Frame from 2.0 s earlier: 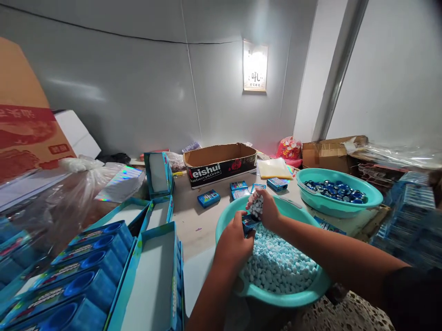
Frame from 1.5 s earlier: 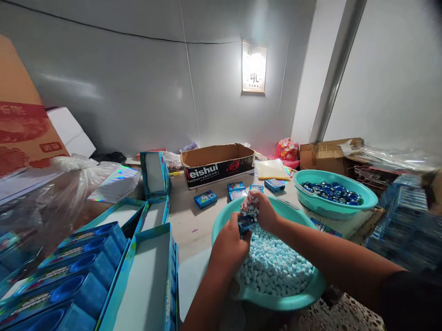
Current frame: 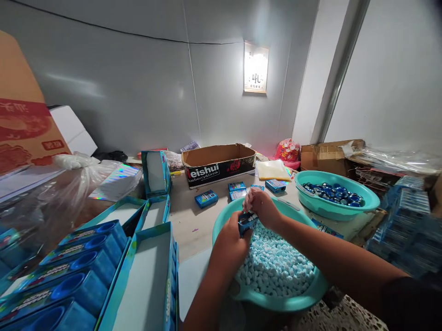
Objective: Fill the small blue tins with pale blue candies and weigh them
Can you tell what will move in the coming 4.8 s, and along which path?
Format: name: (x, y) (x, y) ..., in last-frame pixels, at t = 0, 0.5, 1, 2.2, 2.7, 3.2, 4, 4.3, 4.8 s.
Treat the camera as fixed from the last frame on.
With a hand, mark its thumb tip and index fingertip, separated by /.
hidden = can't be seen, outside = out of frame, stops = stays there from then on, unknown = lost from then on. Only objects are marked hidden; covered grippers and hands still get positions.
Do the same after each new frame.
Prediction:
small blue tin: (247, 224) (243, 222) (241, 221) (240, 231) (245, 232) (239, 232) stops
left hand: (249, 229)/(247, 214) (247, 228)/(243, 212) (245, 226)/(238, 208) (235, 228)/(232, 210) unknown
right hand: (251, 190)/(252, 202) (246, 199)/(248, 206) (244, 202)/(247, 212) (234, 204)/(235, 213) (234, 205)/(235, 213) (236, 201)/(236, 211) (244, 191)/(240, 201) (239, 197)/(235, 210) (238, 200)/(229, 208)

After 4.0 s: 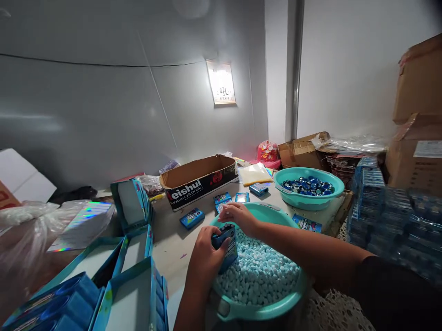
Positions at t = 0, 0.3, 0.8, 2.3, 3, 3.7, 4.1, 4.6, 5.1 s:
small blue tin: (226, 247) (224, 250) (224, 248) (227, 247) (226, 240) (227, 244) (228, 240) (233, 239) (197, 226)
left hand: (227, 237)/(222, 237) (225, 238)/(223, 232) (224, 238)/(222, 229) (226, 239)/(221, 225) (223, 245)/(220, 220) (225, 247)/(227, 228) (226, 247)/(229, 228) (231, 250)/(233, 230) (200, 235)/(193, 224)
right hand: (223, 206)/(222, 215) (218, 212)/(218, 225) (217, 216)/(212, 226) (224, 208)/(225, 221) (237, 264)/(239, 259) (241, 277)/(240, 265) (226, 218)/(231, 219) (223, 206)/(229, 210) (235, 231)/(239, 229)

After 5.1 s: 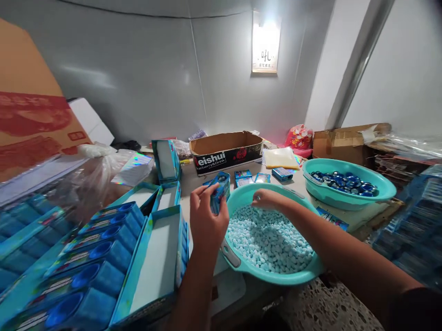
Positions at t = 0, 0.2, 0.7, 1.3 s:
small blue tin: (220, 191) (200, 213) (210, 232) (207, 252)
empty blue cardboard display tray: (159, 257) (159, 257) (175, 258) (177, 245)
left hand: (222, 200)/(217, 188) (204, 215)/(197, 205) (214, 233)/(211, 227) (182, 262)/(179, 262)

